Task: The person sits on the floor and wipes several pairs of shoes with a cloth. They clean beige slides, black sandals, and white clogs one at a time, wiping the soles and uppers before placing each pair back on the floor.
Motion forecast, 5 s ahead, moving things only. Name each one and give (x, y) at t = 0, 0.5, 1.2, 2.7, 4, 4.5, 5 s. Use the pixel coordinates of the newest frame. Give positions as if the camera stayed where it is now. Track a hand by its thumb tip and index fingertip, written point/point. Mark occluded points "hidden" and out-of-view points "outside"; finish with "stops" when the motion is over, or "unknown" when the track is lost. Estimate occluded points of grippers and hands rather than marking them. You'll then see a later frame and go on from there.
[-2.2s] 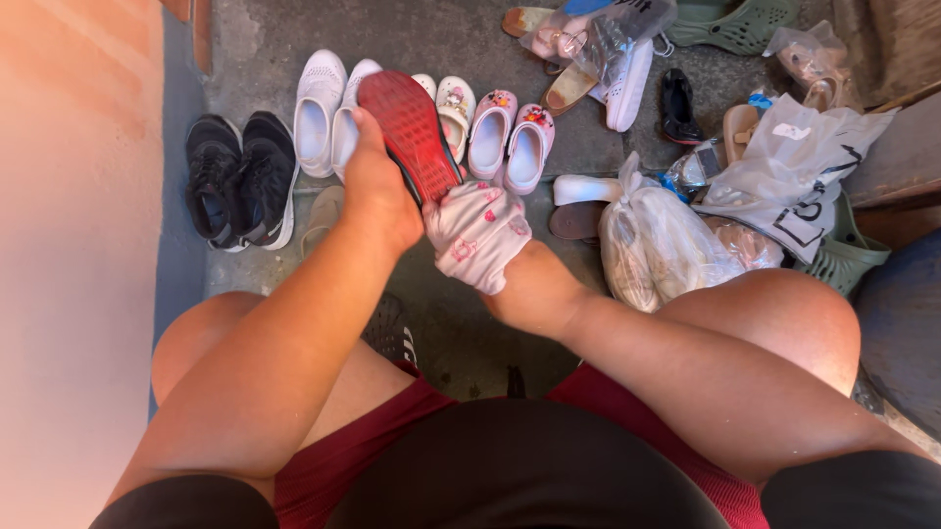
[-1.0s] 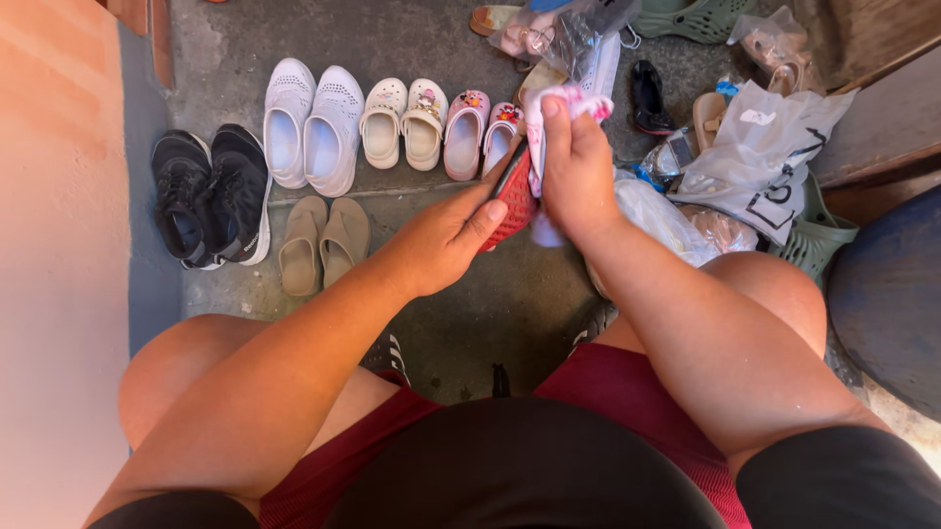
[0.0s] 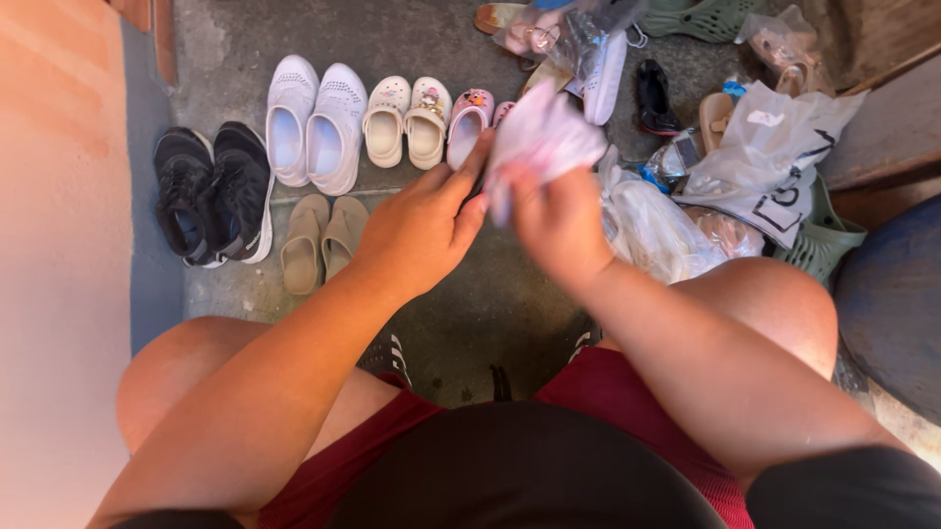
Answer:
pink and white patterned cloth: (541, 140) (548, 140) (559, 124) (487, 205) (491, 238) (554, 151) (598, 171)
black flat shoe with red sole: (494, 204) (494, 189) (498, 175) (415, 178) (405, 222) (411, 236) (411, 236)
left hand: (484, 205)/(482, 151) (496, 215)/(499, 163) (485, 212)/(491, 143) (377, 138)/(398, 129) (443, 235)/(401, 208) (528, 157)/(567, 154) (597, 153)/(613, 149)
right hand: (518, 160)/(519, 150) (515, 154)/(527, 140) (551, 109)/(546, 104) (486, 251)/(491, 237) (504, 264)/(506, 249) (585, 144)/(574, 128) (607, 164)/(626, 163)

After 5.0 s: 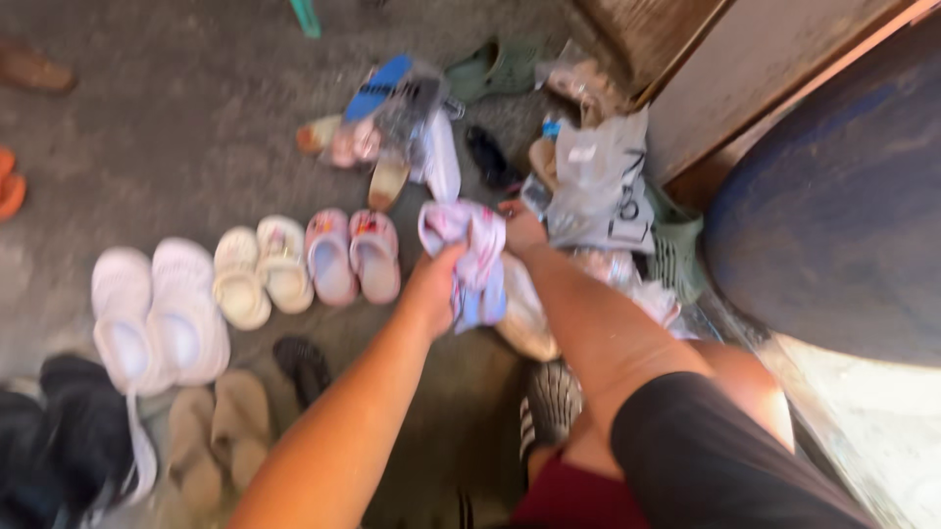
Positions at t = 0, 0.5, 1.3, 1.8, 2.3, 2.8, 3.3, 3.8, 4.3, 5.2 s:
pink and white patterned cloth: (470, 253) (470, 262) (507, 251) (437, 297) (419, 405) (342, 410) (394, 318) (391, 344) (385, 346) (378, 323)
black flat shoe with red sole: (490, 157) (490, 157) (507, 181) (473, 163) (351, 355) (212, 420) (139, 312) (216, 341) (229, 358) (228, 373)
left hand: (462, 238)/(477, 224) (462, 258)/(470, 231) (495, 249)/(488, 205) (437, 281)/(444, 258) (397, 377)/(376, 317) (309, 378)/(304, 328) (263, 329)/(231, 323) (331, 359)/(295, 346) (308, 325)/(327, 321) (308, 336)/(336, 336)
right hand: (483, 216)/(502, 206) (492, 178)/(509, 173) (525, 188)/(546, 192) (477, 146)/(478, 126) (370, 349)/(351, 309) (351, 417)/(327, 376) (418, 278)/(399, 254) (375, 342)/(369, 296) (385, 333)/(371, 295) (375, 303)/(386, 266)

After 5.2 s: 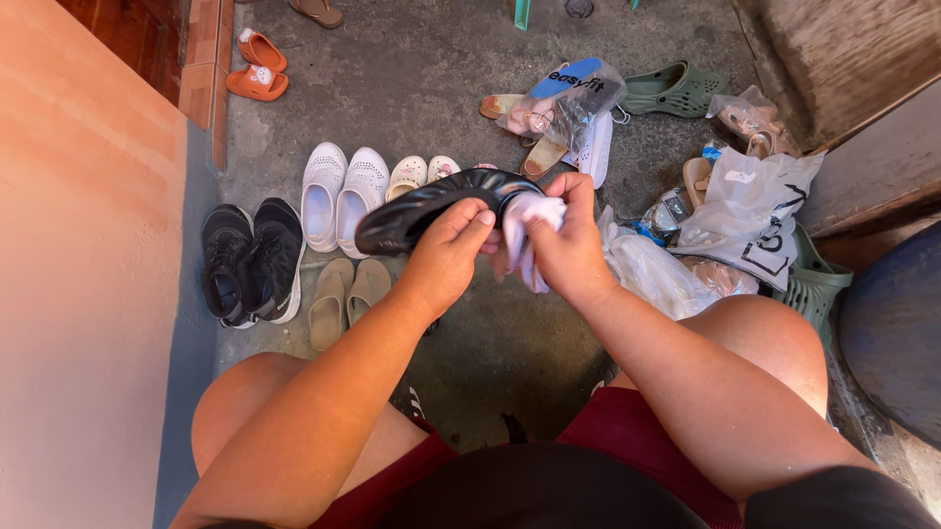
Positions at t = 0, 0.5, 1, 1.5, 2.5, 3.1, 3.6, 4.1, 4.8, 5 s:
pink and white patterned cloth: (528, 232) (542, 246) (538, 228) (536, 223) (511, 221) (485, 228) (503, 249) (501, 234) (488, 235) (486, 239)
black flat shoe with red sole: (441, 206) (441, 208) (445, 211) (436, 193) (453, 184) (389, 149) (447, 151) (439, 157) (382, 188) (421, 196)
left hand: (486, 213)/(500, 225) (477, 212)/(488, 219) (483, 218)/(496, 218) (476, 186)/(495, 194) (473, 172)/(505, 191) (448, 214)/(444, 212) (453, 230)/(450, 230) (451, 220)/(449, 218) (444, 203)/(436, 215) (436, 185)/(434, 216)
right hand: (531, 216)/(552, 189) (563, 198)/(570, 192) (556, 194)/(578, 174) (551, 215)/(569, 176) (509, 199)/(557, 144) (478, 207)/(498, 151) (491, 238)/(501, 179) (494, 203)/(505, 153) (482, 223)/(497, 168) (471, 236)/(499, 160)

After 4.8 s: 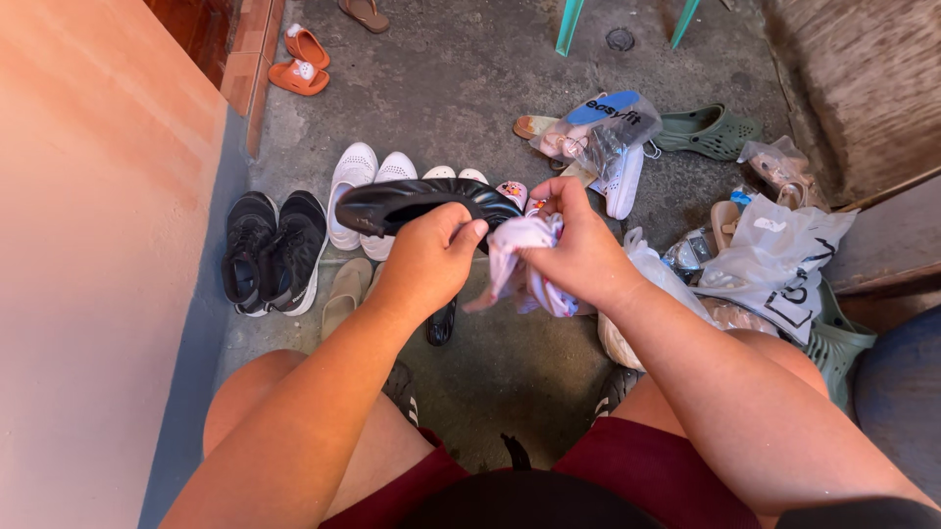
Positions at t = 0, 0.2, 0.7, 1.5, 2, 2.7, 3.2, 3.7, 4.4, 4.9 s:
pink and white patterned cloth: (522, 262) (520, 266) (507, 258) (546, 248) (554, 249) (541, 246) (523, 253) (514, 266) (533, 282) (531, 273)
black flat shoe with red sole: (423, 204) (461, 216) (499, 204) (492, 209) (486, 205) (473, 193) (447, 191) (460, 180) (439, 181) (488, 157)
left hand: (483, 226)/(472, 236) (477, 208)/(471, 237) (472, 206)/(482, 231) (463, 211)/(476, 227) (458, 214)/(466, 223) (449, 200)/(458, 213) (452, 194)/(464, 207) (485, 204)/(496, 215) (453, 189)/(472, 209) (501, 230)/(500, 240)
right hand: (517, 249)/(538, 196) (506, 261)/(543, 189) (506, 249)/(549, 174) (553, 224)/(584, 148) (557, 218)/(572, 153) (553, 208)/(568, 160) (542, 226)/(549, 191) (512, 263)/(529, 226) (529, 279)/(532, 240) (525, 252)/(545, 218)

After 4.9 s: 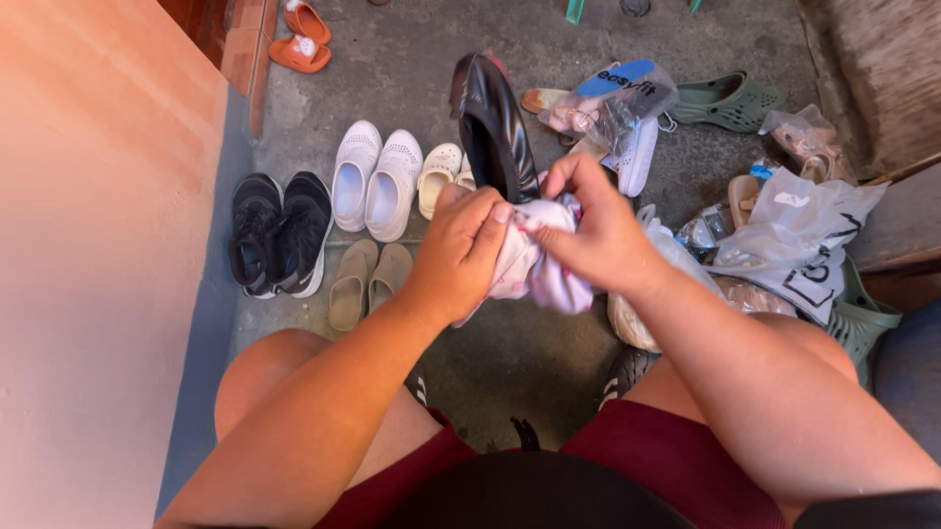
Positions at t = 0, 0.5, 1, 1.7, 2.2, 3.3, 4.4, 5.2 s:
pink and white patterned cloth: (538, 253) (576, 217) (544, 241) (549, 242) (601, 192) (528, 257) (548, 236) (551, 226)
black flat shoe with red sole: (493, 129) (522, 180) (520, 168) (521, 189) (516, 209) (492, 169) (507, 196) (512, 197)
left hand: (506, 208)/(505, 219) (506, 273)/(493, 257) (500, 266)/(484, 255) (487, 269)/(472, 261) (483, 267)/(470, 263) (481, 201)/(494, 204) (494, 189)/(506, 192) (482, 181)/(502, 182)
right hand: (531, 232)/(553, 195) (563, 180)/(582, 157) (540, 226)/(562, 177) (543, 227)/(574, 169) (598, 156)/(636, 115) (531, 210)/(577, 130) (542, 207)/(570, 127) (538, 201)/(579, 109)

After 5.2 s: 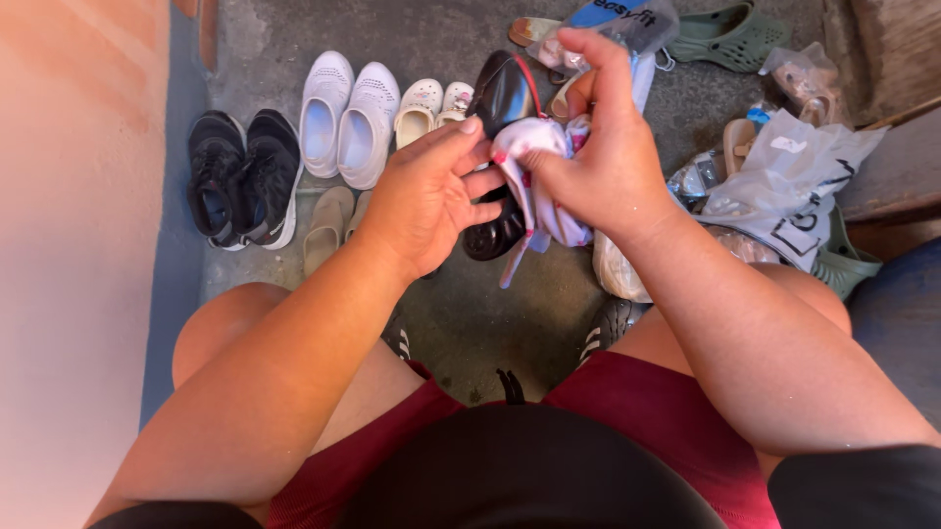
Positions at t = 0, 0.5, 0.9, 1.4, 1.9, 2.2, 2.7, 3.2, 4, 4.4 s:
pink and white patterned cloth: (541, 179) (558, 192) (552, 180) (554, 184) (558, 182) (550, 182) (574, 162) (535, 206) (550, 215) (527, 205)
black flat shoe with red sole: (500, 147) (509, 195) (505, 190) (507, 193) (508, 177) (514, 160) (520, 168) (490, 164) (459, 148) (451, 178)
left hand: (466, 128)/(489, 131) (507, 180)/(517, 149) (496, 192)/(504, 144) (508, 210)/(509, 144) (514, 213)/(514, 145) (515, 215)/(525, 151) (511, 202)/(510, 131) (481, 185)/(470, 89) (433, 102)/(458, 112) (484, 150)/(496, 177)
right hand: (528, 153)/(574, 44) (554, 166)/(583, 65) (551, 154)/(570, 60) (536, 159)/(568, 70) (533, 149)/(566, 67) (530, 160)/(561, 76) (585, 95)/(593, 63) (516, 197)/(543, 108) (550, 149)/(546, 147) (507, 175)/(523, 161)

